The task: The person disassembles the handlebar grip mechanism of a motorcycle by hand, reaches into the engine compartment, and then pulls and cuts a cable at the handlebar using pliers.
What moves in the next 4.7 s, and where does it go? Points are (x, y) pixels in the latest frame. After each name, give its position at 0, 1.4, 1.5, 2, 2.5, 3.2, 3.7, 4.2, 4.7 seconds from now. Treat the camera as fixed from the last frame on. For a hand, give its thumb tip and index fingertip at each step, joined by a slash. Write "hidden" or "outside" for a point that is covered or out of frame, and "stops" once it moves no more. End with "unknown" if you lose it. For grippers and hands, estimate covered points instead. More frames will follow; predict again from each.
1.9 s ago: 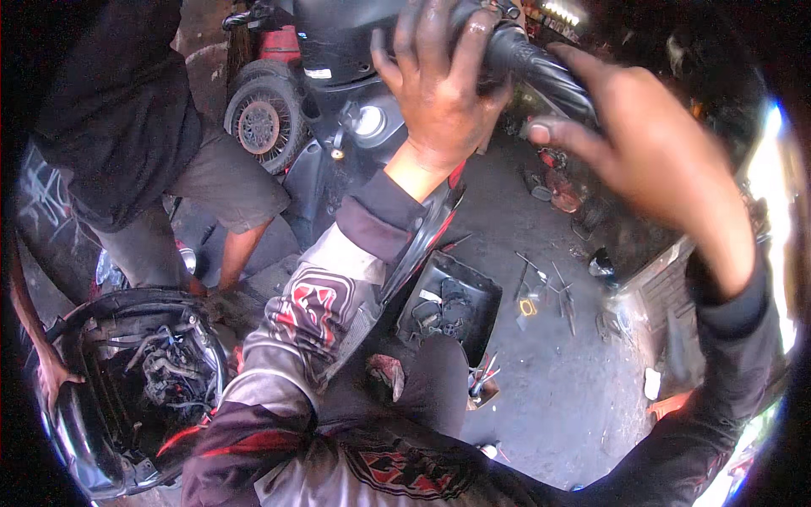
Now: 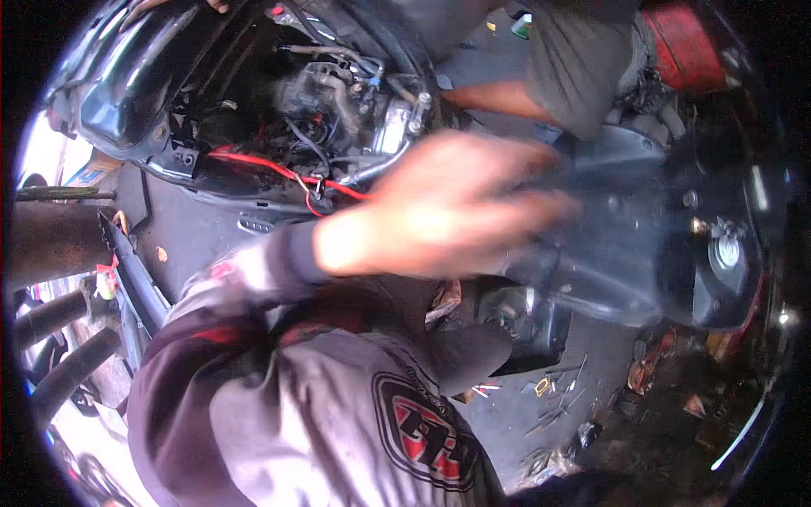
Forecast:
left hand: (512, 237)/(554, 203) (173, 151)/(141, 135) (164, 168)/(131, 150) (161, 149)/(141, 139) (140, 148)/(142, 127) (143, 144)/(140, 124) (145, 132)/(144, 114) (171, 105)/(173, 87) (425, 180)/(451, 137)

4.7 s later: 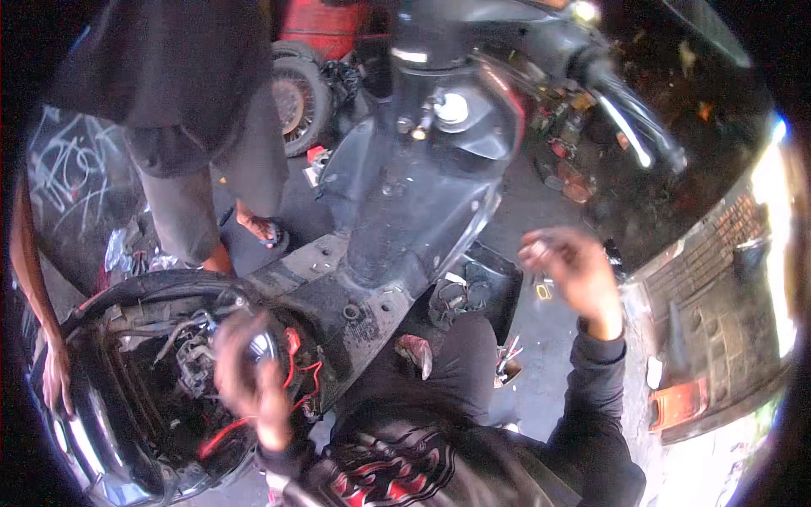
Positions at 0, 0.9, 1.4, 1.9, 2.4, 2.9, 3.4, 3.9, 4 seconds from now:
black handlebar throttle grip: (634, 109) (613, 94) (626, 110) (607, 91) (624, 107) (597, 83) (595, 82) (612, 96) (590, 72)
left hand: (269, 361)/(258, 325) (553, 50)/(564, 48) (561, 58)/(577, 55) (551, 52)/(566, 45) (547, 51)/(562, 44) (550, 53)/(571, 54) stops
right hand: (533, 255)/(527, 242) (638, 94)/(624, 133) (630, 99)/(614, 116) (617, 123)/(625, 102) (613, 88)/(630, 118) (606, 113)/(618, 95) (601, 111)/(611, 104) (601, 104)/(601, 101) (604, 98)/(606, 84)

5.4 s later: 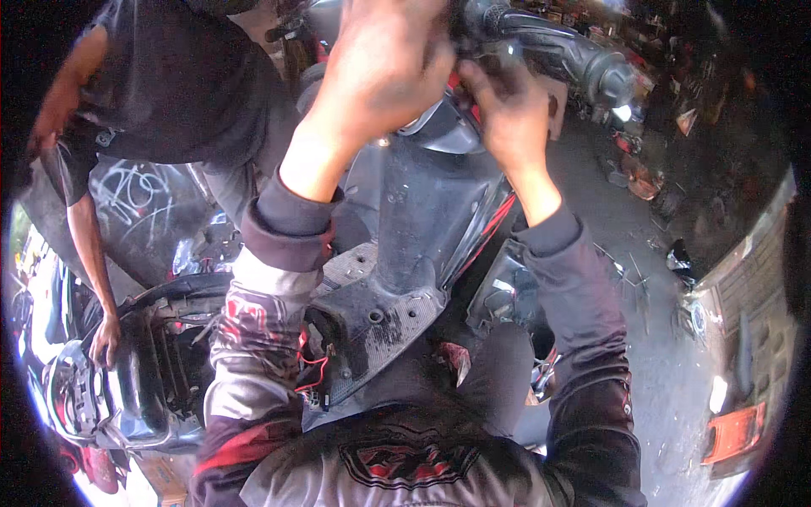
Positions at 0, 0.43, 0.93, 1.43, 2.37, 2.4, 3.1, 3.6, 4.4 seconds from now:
black handlebar throttle grip: (560, 51) (560, 51) (560, 51) (560, 51) (560, 51) (560, 51) (560, 51) (560, 51) (578, 47)
left hand: (431, 36)/outside (429, 31)/outside (476, 32)/(558, 0) (459, 35)/outside (373, 47)/(408, 12) (372, 47)/(409, 12) (461, 56)/outside (480, 50)/outside (488, 39)/outside
right hand: (454, 73)/(473, 57) (453, 68)/(456, 60) (462, 64)/(460, 57) (461, 54)/(453, 42) (468, 47)/(446, 45) (469, 43)/(447, 41) (471, 57)/(471, 49) outside/(544, 22) (503, 26)/(546, 44)

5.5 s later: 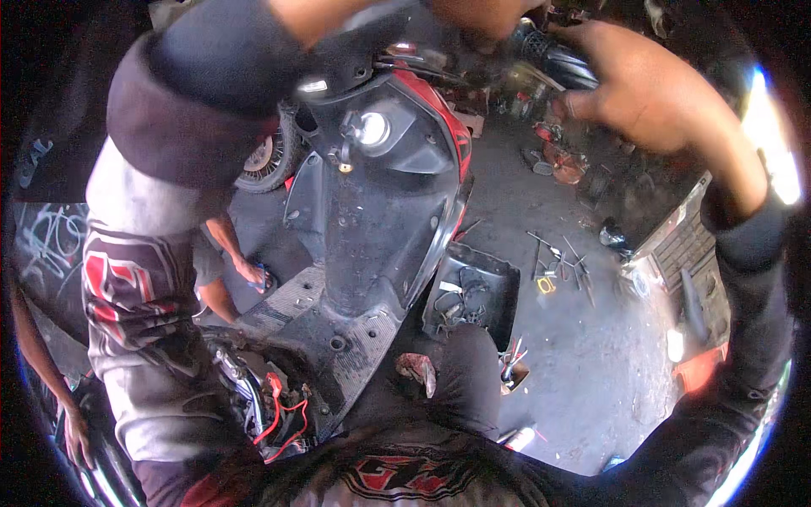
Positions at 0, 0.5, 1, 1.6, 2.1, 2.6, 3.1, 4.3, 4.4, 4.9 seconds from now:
black handlebar throttle grip: (568, 63) (574, 51) (568, 50) (543, 46) (582, 64) (546, 41) (536, 43) (577, 82) (620, 100) (597, 87)
left hand: (486, 30)/(502, 12) (469, 29)/(486, 10) (469, 36)/(511, 16) (462, 40)/(508, 26) (477, 37)/(514, 18) (457, 30)/(492, 8) (475, 41)/(511, 21) (452, 44)/(500, 25) (485, 43)/(533, 30) (484, 42)/(504, 17)
right hand: (572, 101)/(568, 36) (576, 101)/(576, 63) (555, 89)/(581, 74) (591, 59)/(585, 30) (539, 77)/(565, 66) (531, 68)/(551, 7) (559, 74)/(569, 48) (503, 59)/(529, 81) (547, 58)/(566, 69) (516, 66)/(571, 44)

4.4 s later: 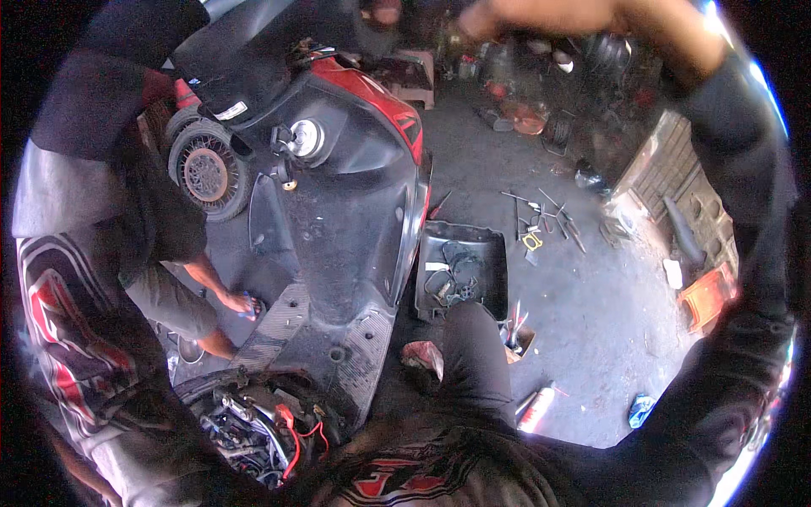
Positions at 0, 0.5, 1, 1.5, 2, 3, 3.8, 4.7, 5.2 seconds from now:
black handlebar throttle grip: (555, 38) (523, 28) (502, 23) (482, 20) (501, 13) (527, 19) (533, 20) hidden hidden
left hand: (373, 15)/outside (374, 14)/outside (367, 19)/outside (357, 25)/outside (363, 8)/outside (376, 22)/outside (361, 13)/outside unknown
right hand: (458, 12)/(484, 19) (409, 29)/outside (500, 35)/(526, 22) (411, 40)/(474, 54) outside/(540, 2) outside/(467, 18) (420, 13)/(489, 26) (445, 94)/(465, 71) (386, 244)/(407, 183)

